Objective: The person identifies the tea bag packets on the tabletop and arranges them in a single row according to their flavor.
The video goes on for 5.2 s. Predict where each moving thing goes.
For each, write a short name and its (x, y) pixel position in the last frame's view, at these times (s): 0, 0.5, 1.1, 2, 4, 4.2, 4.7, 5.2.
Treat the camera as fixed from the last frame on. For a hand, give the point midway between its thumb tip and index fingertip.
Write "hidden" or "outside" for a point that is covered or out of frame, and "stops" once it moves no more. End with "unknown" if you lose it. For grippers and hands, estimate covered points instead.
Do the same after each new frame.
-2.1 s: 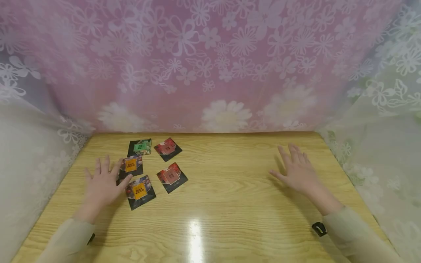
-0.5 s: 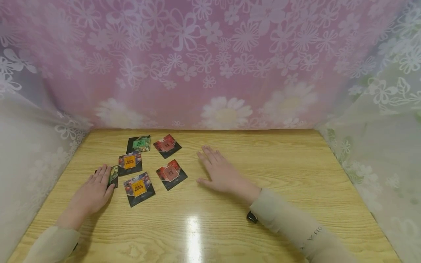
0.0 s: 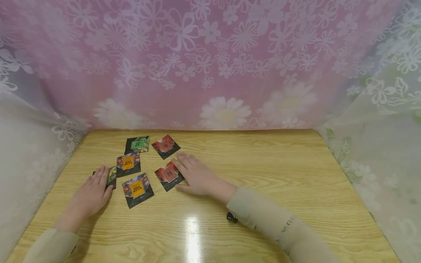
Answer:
red tea bag packet: (170, 175) (169, 176) (171, 175) (197, 165) (287, 157) (290, 157) (295, 158) (298, 157)
right hand: (178, 172) (169, 177) (172, 177) (198, 168) (287, 158) (290, 157) (296, 158) (289, 156)

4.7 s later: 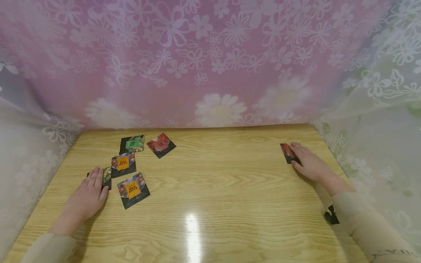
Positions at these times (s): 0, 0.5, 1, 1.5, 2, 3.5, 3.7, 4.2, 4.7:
red tea bag packet: (161, 145) (161, 145) (161, 145) (161, 145) (161, 145) (161, 145) (161, 146) (177, 146) (202, 145)
right hand: (293, 153) (285, 152) (263, 149) (235, 147) (207, 149) (161, 153) (162, 154) (177, 155) (201, 153)

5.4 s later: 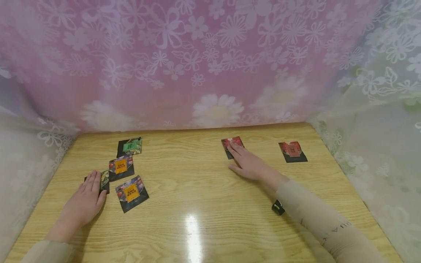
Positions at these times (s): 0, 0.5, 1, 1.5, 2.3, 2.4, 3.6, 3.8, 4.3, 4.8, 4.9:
red tea bag packet: (234, 148) (251, 151) (261, 153) stops
right hand: (232, 156) (249, 159) (258, 161) (260, 161) (251, 158) (248, 159) (171, 175) (159, 179) (137, 192) (132, 199) (133, 199)

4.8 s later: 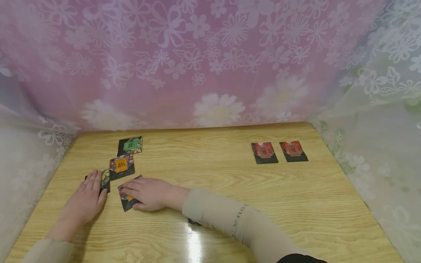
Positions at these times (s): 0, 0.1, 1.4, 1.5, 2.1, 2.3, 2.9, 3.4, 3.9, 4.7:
orange and purple tea bag packet: (134, 193) (135, 193) (185, 164) (189, 161) (213, 154) (220, 154) (231, 153) (233, 153) stops
right hand: (132, 199) (133, 198) (187, 166) (191, 164) (214, 155) (220, 155) (231, 155) unknown

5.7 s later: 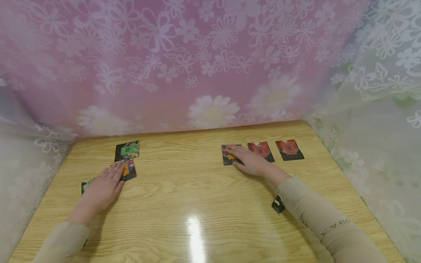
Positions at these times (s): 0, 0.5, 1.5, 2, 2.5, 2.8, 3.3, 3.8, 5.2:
orange and purple tea bag packet: (124, 170) (137, 167) (176, 160) (192, 158) (202, 157) stops
left hand: (130, 173) (142, 171) (181, 162) (198, 159) (208, 159) unknown

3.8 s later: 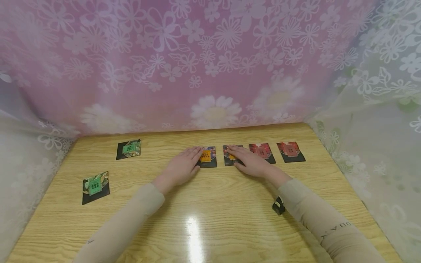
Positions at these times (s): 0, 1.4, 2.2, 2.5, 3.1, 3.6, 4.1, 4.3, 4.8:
green tea bag packet: (96, 187) (96, 187) (104, 182) (115, 178) (141, 170) (160, 164) (174, 161) stops
left hand: (206, 158) (114, 179) (116, 183) (126, 179) (151, 170) (169, 164) (182, 161) (184, 160) (186, 159)

